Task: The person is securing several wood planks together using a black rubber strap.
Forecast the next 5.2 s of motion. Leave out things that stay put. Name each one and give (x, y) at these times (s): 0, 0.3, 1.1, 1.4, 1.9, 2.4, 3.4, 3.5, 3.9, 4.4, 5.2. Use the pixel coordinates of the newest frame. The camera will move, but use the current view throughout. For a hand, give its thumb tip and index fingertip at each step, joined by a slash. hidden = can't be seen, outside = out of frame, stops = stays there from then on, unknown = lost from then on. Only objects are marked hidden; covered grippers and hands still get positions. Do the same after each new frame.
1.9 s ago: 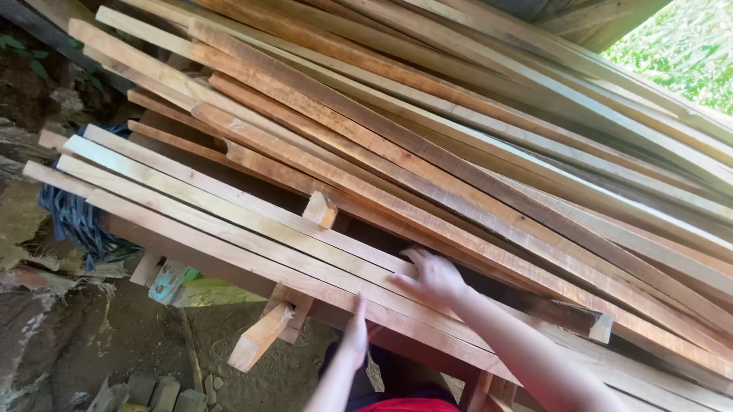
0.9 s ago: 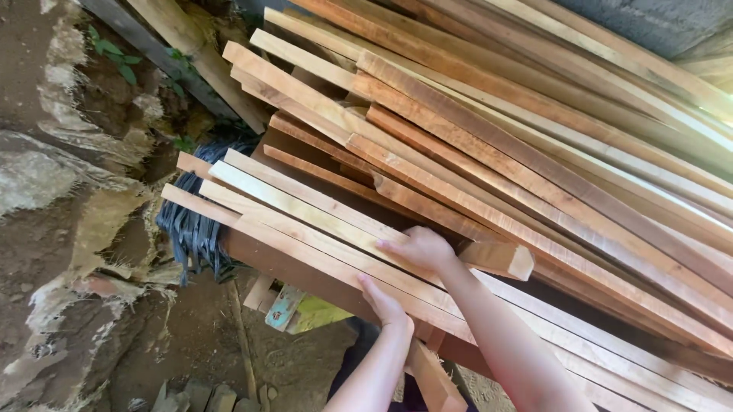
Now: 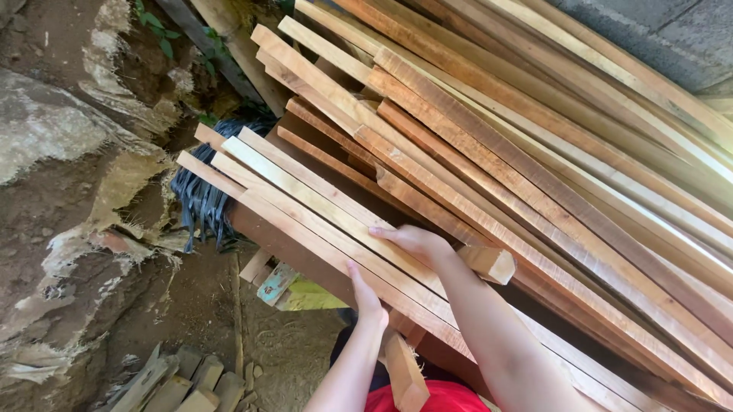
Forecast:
bundle of pale wood planks: (407, 288) (406, 291) (410, 295) (411, 299) (404, 295) (390, 275) stops
black rubber strap: hidden hidden hidden hidden hidden hidden (215, 221) (211, 220) (216, 221) (219, 221) (242, 261)
left hand: (347, 268)/(358, 262) (343, 269)/(358, 264) (342, 273)/(356, 267) (342, 275)/(350, 271) (343, 274)/(342, 267) (289, 273)/(295, 270) (207, 212)/(204, 208) (207, 213)/(202, 206) (208, 214)/(206, 211) (214, 217)/(219, 211) (241, 249)/(250, 252)
right hand: (368, 234)/(386, 241) (367, 237)/(386, 242) (370, 245)/(379, 248) (366, 247)/(388, 244) (365, 245)/(387, 228) (296, 256)/(298, 246) (235, 225)/(243, 227) (226, 220)/(235, 224) (237, 212)/(249, 213) (230, 215)/(236, 218) (223, 273)/(242, 274)

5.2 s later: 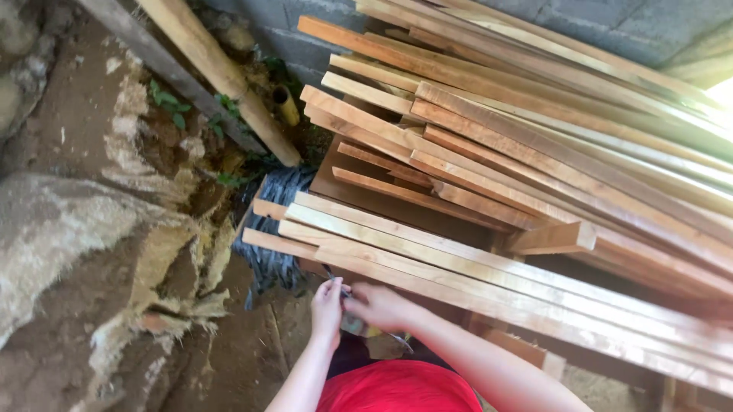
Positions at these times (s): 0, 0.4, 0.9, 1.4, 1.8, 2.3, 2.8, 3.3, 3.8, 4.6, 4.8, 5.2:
bundle of pale wood planks: (475, 280) (475, 280) (475, 280) (456, 279) (455, 283) (454, 277) (457, 281) (459, 283) (462, 287) (468, 281) stops
black rubber strap: (346, 293) (405, 240) (489, 264) (480, 262) (483, 266) (480, 262) (482, 263) (477, 264) (485, 270) (474, 272) (488, 274) (496, 276)
left hand: (336, 283)/(343, 285) (436, 266)/(438, 271) (390, 293)/(402, 285) (386, 280)/(397, 264) (400, 277)/(417, 271) (396, 276)/(415, 266) (399, 273)/(421, 260) (390, 269)/(409, 255) (381, 274)/(394, 258) (381, 282)/(397, 269) (389, 288)/(404, 277) (430, 306)/(435, 303)
right hand: (345, 305)/(354, 304) (412, 252)/(406, 244) (443, 226)/(442, 218) (426, 218)/(428, 238) (429, 228)/(427, 244) (422, 222)/(420, 240) (423, 222)/(421, 241) (416, 219)/(415, 234) (406, 218)/(402, 226) (439, 240)/(436, 242) (451, 244)/(449, 244) (464, 236)/(462, 236)

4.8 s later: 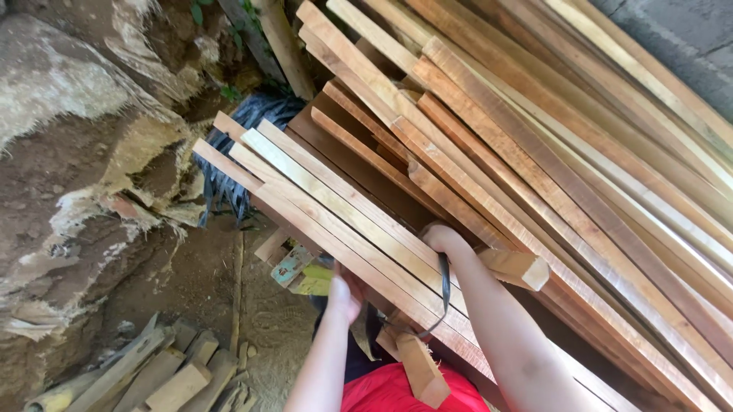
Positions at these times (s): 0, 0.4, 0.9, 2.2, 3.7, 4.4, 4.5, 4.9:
black rubber strap: (444, 280) (450, 285) (407, 277) (413, 270) (425, 257) (429, 256) (438, 246) (428, 258)
left hand: (333, 262)/(356, 256) (371, 294)/(380, 293) (367, 299)/(370, 289) (452, 253)/(451, 250) (438, 246)/(432, 244) (444, 248)/(433, 255) (441, 247)/(428, 257) (422, 277)/(414, 284)
right hand: (419, 238)/(417, 238) (429, 232)/(428, 232) (444, 253)/(436, 240) (417, 267)/(416, 260) (446, 254)/(445, 239) (454, 238)/(443, 235) (451, 233)/(441, 235) (445, 232)/(437, 241)

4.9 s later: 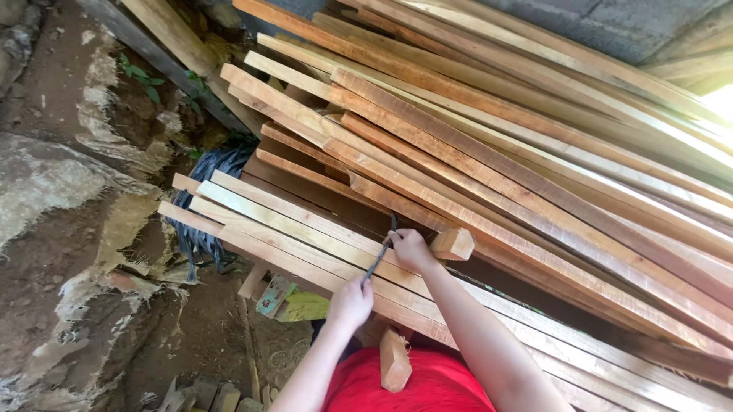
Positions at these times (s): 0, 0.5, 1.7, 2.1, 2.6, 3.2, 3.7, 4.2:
black rubber strap: (377, 261) (384, 253) (401, 221) (361, 217) (358, 226) (360, 214) (368, 229) (373, 242)
left hand: (368, 280)/(365, 289) (378, 259)/(374, 274) (342, 247)/(350, 244) (333, 259)/(341, 252) (352, 235)/(353, 221) (365, 227)/(364, 217) (391, 248)/(388, 237) (396, 219)/(391, 217)
right hand: (391, 232)/(387, 242) (387, 235)/(385, 244) (399, 213)/(389, 211) (369, 235)/(361, 227) (366, 235)/(362, 236) (366, 231)/(360, 227) (375, 244)/(373, 244) (372, 244)/(368, 239)

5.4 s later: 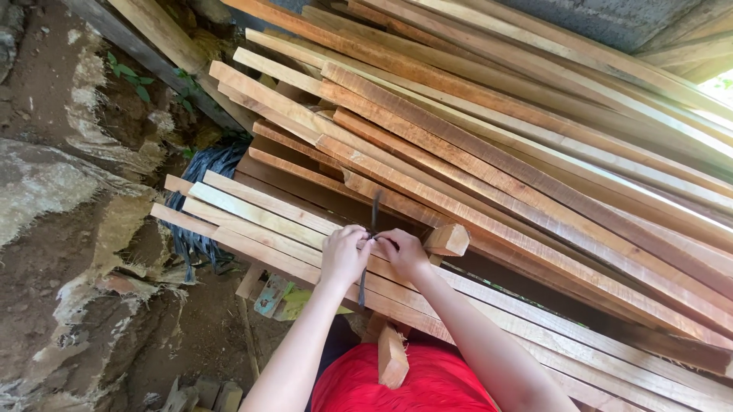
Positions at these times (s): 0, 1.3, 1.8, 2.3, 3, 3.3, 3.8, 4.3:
black rubber strap: (370, 243) (364, 231) (363, 255) (368, 244) (377, 235) (364, 258) (371, 251) (365, 253)
left hand: (371, 240)/(366, 239) (365, 244)/(361, 244) (377, 228)/(371, 232) (377, 247)/(369, 247) (377, 238)/(377, 233) (380, 223)/(378, 225) (379, 246)/(373, 248) (373, 246)/(373, 247)
right hand: (381, 240)/(380, 235) (375, 242)/(370, 239) (370, 243)/(365, 242) (379, 229)/(376, 231) (377, 239)/(375, 234) (377, 240)/(373, 238) (380, 229)/(381, 235) (382, 248)/(376, 248)

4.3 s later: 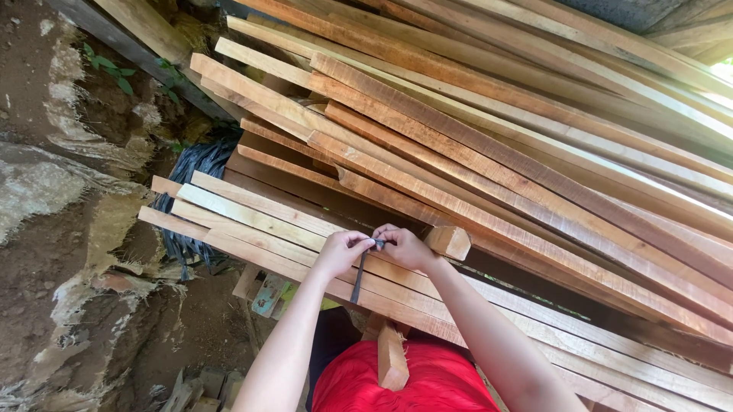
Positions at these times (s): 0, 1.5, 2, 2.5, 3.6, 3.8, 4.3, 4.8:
left hand: (373, 244)/(373, 245) (369, 258)/(357, 277) (359, 244)/(368, 246) (371, 255)/(366, 263) (373, 255)/(365, 273) (372, 256)/(364, 272) (370, 254)/(364, 269) (374, 258)/(367, 266)
right hand: (382, 245)/(377, 246) (378, 231)/(379, 239) (382, 224)/(382, 228) (382, 218)/(378, 232) (382, 236)/(387, 246) (374, 237)/(372, 241) (379, 225)/(374, 237) (382, 222)/(378, 233)

